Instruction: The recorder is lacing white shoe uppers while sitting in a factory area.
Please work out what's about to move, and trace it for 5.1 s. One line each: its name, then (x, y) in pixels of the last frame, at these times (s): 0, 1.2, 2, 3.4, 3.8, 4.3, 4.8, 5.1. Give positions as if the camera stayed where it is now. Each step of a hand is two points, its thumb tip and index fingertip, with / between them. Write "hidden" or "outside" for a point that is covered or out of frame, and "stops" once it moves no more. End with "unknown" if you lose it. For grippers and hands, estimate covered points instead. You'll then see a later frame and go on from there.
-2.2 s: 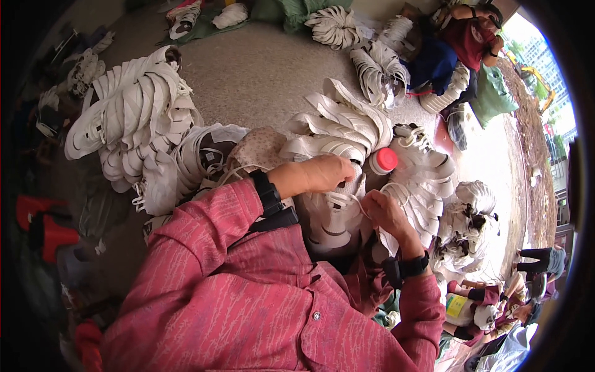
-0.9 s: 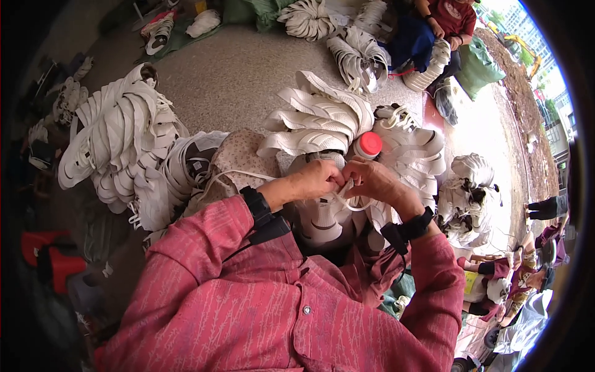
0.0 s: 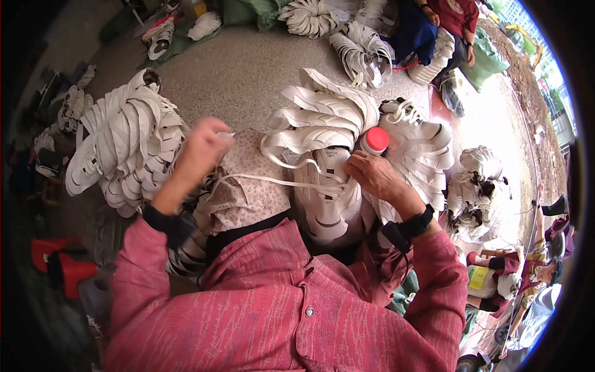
left hand: (230, 145)/(228, 139) (328, 170)/(326, 164) (275, 190)/(292, 206) (318, 171)/(319, 172) (319, 169)/(308, 175) (335, 168)/(328, 181) (322, 136)/(325, 154) (286, 122)/(292, 130)
right hand: (352, 172)/(353, 169) (347, 187)/(346, 173) (350, 169)/(350, 157) (348, 194)/(341, 188) (349, 202)/(342, 195) (344, 181)/(348, 178) (341, 184)/(347, 178) (343, 164)/(338, 164)

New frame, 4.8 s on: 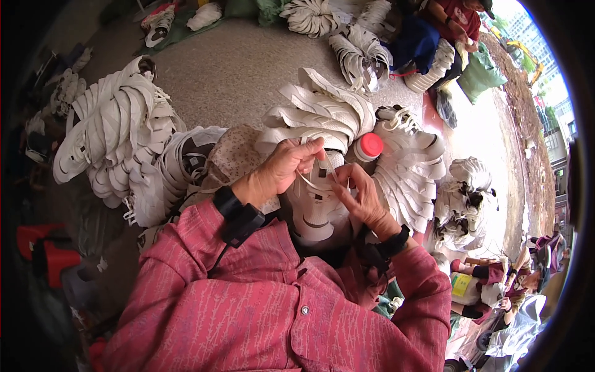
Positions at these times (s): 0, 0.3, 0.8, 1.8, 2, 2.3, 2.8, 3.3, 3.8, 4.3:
white shoelace: (321, 189) (321, 185) (322, 190) (307, 190) (320, 191) (323, 192) (322, 194) (322, 193) (323, 189) (338, 193)
left hand: (319, 140)/(321, 157) (287, 123)/(291, 132) (122, 122)/(132, 116) (246, 159)/(258, 158) (308, 183)/(306, 183) (313, 186)/(306, 189) (316, 178)/(311, 179) (312, 187)/(320, 163) (316, 185)/(315, 170) (323, 204)/(319, 189)
right hand: (334, 188)/(340, 182) (338, 168)/(333, 168) (459, 188)/(450, 180) (340, 200)/(346, 193) (343, 200)/(345, 194) (338, 199)/(338, 193) (329, 197)/(332, 194) (327, 182)/(326, 177) (331, 187)/(325, 177) (380, 143)/(374, 147)

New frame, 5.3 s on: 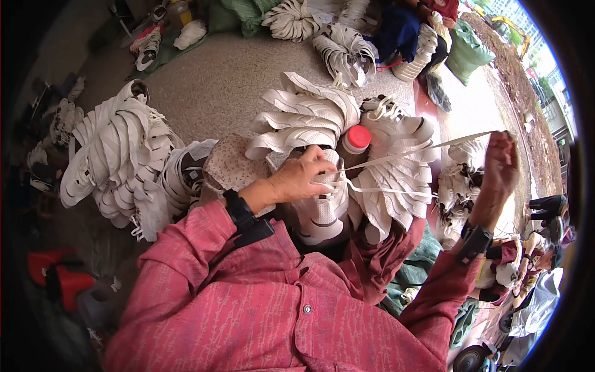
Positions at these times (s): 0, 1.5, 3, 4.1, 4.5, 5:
white shoelace: (340, 181) (325, 183) (322, 185) (321, 185) (322, 186) (327, 184)
left hand: (330, 191)/(328, 177) (300, 164)/(301, 161) (317, 170)/(317, 168) (318, 172)/(319, 163) (321, 173)/(321, 166) (316, 173)/(318, 169)
right hand: (514, 145)/(515, 143) (461, 184)/(461, 170) (340, 176)/(339, 170) (334, 178)/(336, 173) (333, 182)/(334, 177) (359, 167)/(357, 169)

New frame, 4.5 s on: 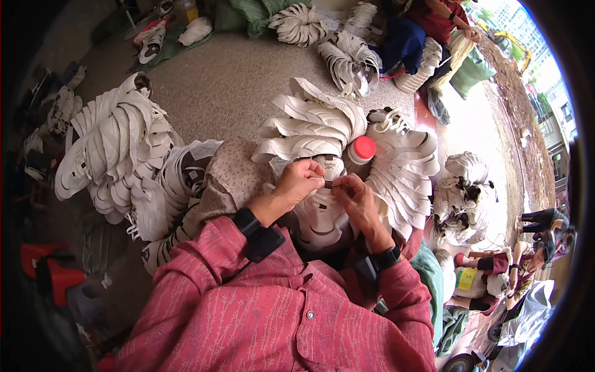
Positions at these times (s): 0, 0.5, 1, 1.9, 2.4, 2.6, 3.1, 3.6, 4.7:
white shoelace: (324, 194) (328, 192) (338, 191) (328, 191) (327, 191) (327, 191) (321, 194) (321, 194) (322, 187)
left hand: (324, 181)/(323, 174) (319, 181)/(320, 177) (315, 178)/(324, 158) (319, 190)/(320, 155) (320, 189)/(325, 155) (320, 188)/(324, 153) (318, 189)/(319, 154) (318, 188)/(314, 179) (285, 188)/(284, 174)
right hand: (335, 191)/(336, 185) (360, 177)/(359, 178) (470, 186)/(468, 182) (336, 193)/(339, 191) (336, 195)/(338, 192) (334, 196)/(336, 192) (332, 189)/(336, 188) (333, 189)/(334, 186) (356, 316)/(351, 306)

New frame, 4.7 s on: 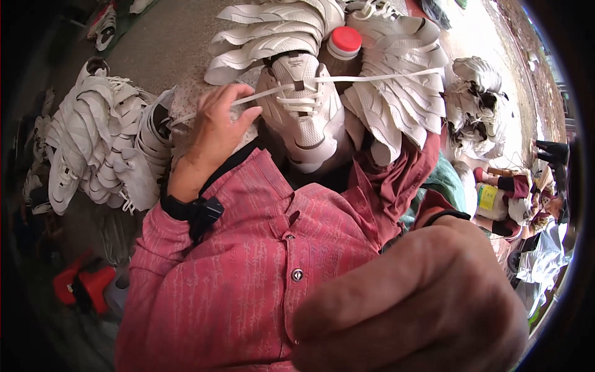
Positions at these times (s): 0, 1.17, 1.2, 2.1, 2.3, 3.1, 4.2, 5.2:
white shoelace: (301, 95) (303, 102) (305, 102) (303, 100) (306, 99) (303, 100) (313, 101) (308, 109)
left hand: (254, 107)/(248, 90) (293, 94)/(290, 91) (293, 93)/(291, 91) (273, 111)/(273, 119) (277, 106)/(275, 117) (247, 120)/(247, 130) (315, 87)/(312, 82) (320, 97)/(322, 91)
right hand: (348, 286)/(337, 272) (323, 99)/(319, 91) (324, 99)/(321, 91) (340, 84)/(345, 101) (341, 72)/(337, 83) (364, 81)/(354, 84) (375, 75)/(369, 69) (331, 96)/(337, 97)

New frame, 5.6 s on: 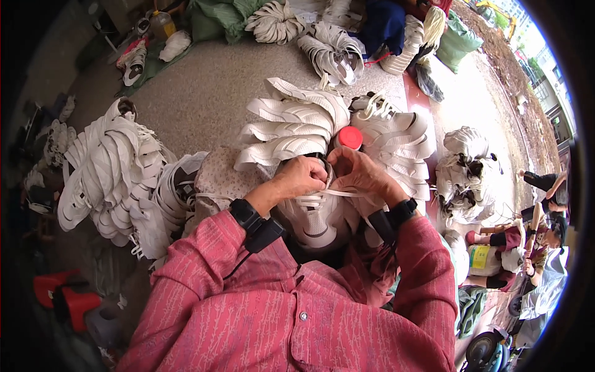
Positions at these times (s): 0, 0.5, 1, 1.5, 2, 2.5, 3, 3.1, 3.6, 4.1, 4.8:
white shoelace: (318, 194) (317, 194) (311, 185) (309, 186) (308, 186) (306, 185) (307, 184) (308, 184) (307, 187) (304, 189) (296, 184)
left hand: (323, 188)/(324, 182) (326, 185)/(324, 181) (176, 100)/(174, 100) (292, 212)/(285, 205) (285, 196)/(283, 182) (272, 173)/(282, 168) (270, 171)/(281, 170) (276, 185)/(282, 186) (269, 168)/(274, 168) (176, 172)/(186, 169) (165, 162)/(176, 155)
right hand: (334, 182)/(331, 169) (332, 185)/(331, 172) (335, 183)/(334, 172) (342, 182)/(336, 176) (334, 188)/(332, 182) (329, 179)/(325, 166) (327, 149)/(325, 152) (331, 148)/(328, 151) (481, 173)/(477, 172) (381, 181)/(380, 176) (324, 180)/(326, 177)

